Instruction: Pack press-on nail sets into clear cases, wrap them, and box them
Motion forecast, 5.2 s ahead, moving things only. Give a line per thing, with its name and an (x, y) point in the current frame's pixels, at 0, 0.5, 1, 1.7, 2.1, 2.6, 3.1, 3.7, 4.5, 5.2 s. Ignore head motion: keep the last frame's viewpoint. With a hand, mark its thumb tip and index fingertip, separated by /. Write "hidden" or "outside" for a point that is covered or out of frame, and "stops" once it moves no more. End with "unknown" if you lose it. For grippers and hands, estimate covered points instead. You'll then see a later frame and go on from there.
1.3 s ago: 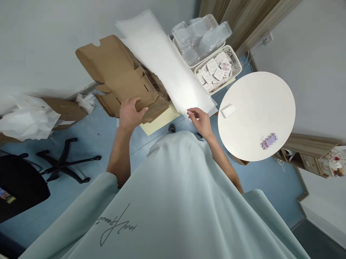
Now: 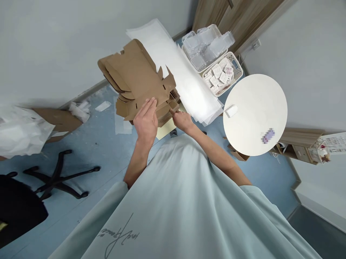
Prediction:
small brown cardboard mailer box: (139, 83) (205, 66) (275, 109) (250, 126) (249, 126) (247, 125) (249, 126) stops
left hand: (153, 108)/(159, 100) (188, 107)/(197, 100) (242, 124)/(251, 125) (232, 135)/(234, 136) (225, 130)/(226, 128) (227, 129)/(227, 129) (227, 128)/(228, 124) (231, 127)/(231, 124) (234, 128)/(232, 127) (229, 128)/(226, 128)
right hand: (175, 116)/(170, 109) (234, 103)/(222, 103) (275, 125)/(265, 132) (243, 139)/(243, 141) (248, 133)/(251, 130) (243, 129)/(246, 126) (233, 138)/(243, 127) stops

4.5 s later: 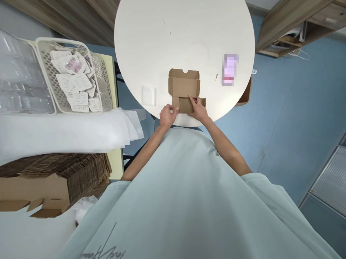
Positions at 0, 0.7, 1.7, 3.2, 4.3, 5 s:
white foam-wrapped case: (149, 95) (149, 95) (149, 95) (149, 96) (182, 108) (184, 106)
left hand: (176, 108)/(174, 108) (173, 111)/(173, 112) (172, 111)/(173, 112) (154, 100)/(144, 96) (181, 111)/(174, 108) (183, 111)/(180, 101)
right hand: (189, 115)/(189, 95) (187, 116)/(187, 94) (193, 105)/(192, 108) (201, 109)/(199, 114) (181, 104)/(190, 106) (187, 106)/(187, 108)

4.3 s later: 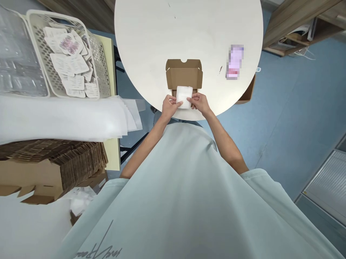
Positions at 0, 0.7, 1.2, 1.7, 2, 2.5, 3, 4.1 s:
small brown cardboard mailer box: (184, 81) (184, 81) (184, 81) (186, 85) (187, 79) (187, 89) (186, 95) (185, 95)
left hand: (181, 103)/(175, 100) (183, 104)/(181, 93) (181, 98)/(179, 93) (178, 76)/(167, 61) (180, 72)/(170, 56) (176, 90)/(174, 81) (179, 106)/(176, 95) (173, 105)/(177, 102)
right hand: (182, 95)/(191, 98) (188, 98)/(188, 101) (190, 95)/(192, 99) (198, 73)/(201, 73) (199, 69)/(201, 65) (199, 91)/(197, 84) (196, 103)/(197, 96) (196, 105)/(193, 110)

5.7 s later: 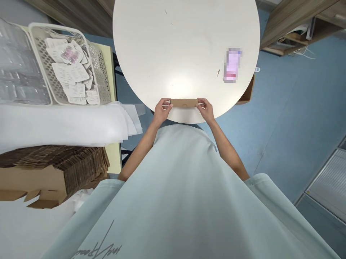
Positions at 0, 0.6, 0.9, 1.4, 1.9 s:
small brown cardboard mailer box: (184, 103) (183, 105) (186, 113) (199, 130) (227, 138)
left hand: (172, 105)/(171, 100) (172, 108)/(170, 102) (179, 121)/(176, 117) (191, 134)/(185, 130) (214, 144)/(208, 137)
right hand: (195, 103)/(196, 99) (194, 107)/(195, 101) (196, 120)/(195, 117) (207, 138)/(212, 135) (239, 151)/(238, 143)

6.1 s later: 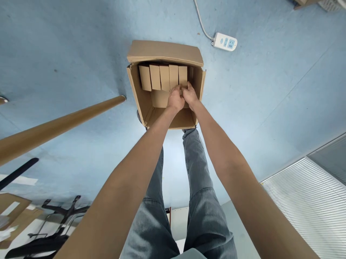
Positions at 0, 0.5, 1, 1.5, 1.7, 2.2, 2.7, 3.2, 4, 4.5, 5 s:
left hand: (182, 94)/(183, 84) (176, 140)/(182, 128) outside unknown
right hand: (179, 85)/(182, 79) (177, 123)/(179, 111) unknown

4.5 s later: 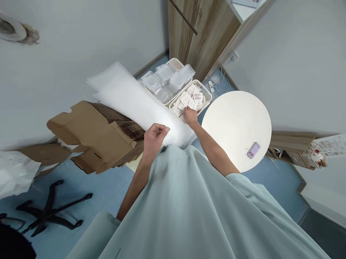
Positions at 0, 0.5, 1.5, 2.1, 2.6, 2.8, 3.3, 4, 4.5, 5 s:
purple press-on nail set card: hidden (192, 126) (237, 152) (228, 144) (224, 144) (225, 145) (224, 142) (222, 138) (222, 141) (220, 141)
left hand: (170, 127)/(165, 130) (183, 128)/(179, 127) (235, 150)/(234, 152) (230, 153)/(220, 135) (220, 143)/(214, 138) (221, 145)/(216, 137) (226, 146)/(222, 140) (221, 141)/(214, 132) (221, 141)/(212, 136) (216, 136)/(210, 136)
right hand: (186, 112)/(184, 112) (197, 122)/(197, 124) (250, 150)/(241, 145) (237, 146)/(232, 145) (235, 143)/(231, 144) (237, 142)/(231, 144) (234, 139)/(228, 137) (230, 138)/(224, 140) (234, 142)/(225, 141) (231, 143)/(223, 141)

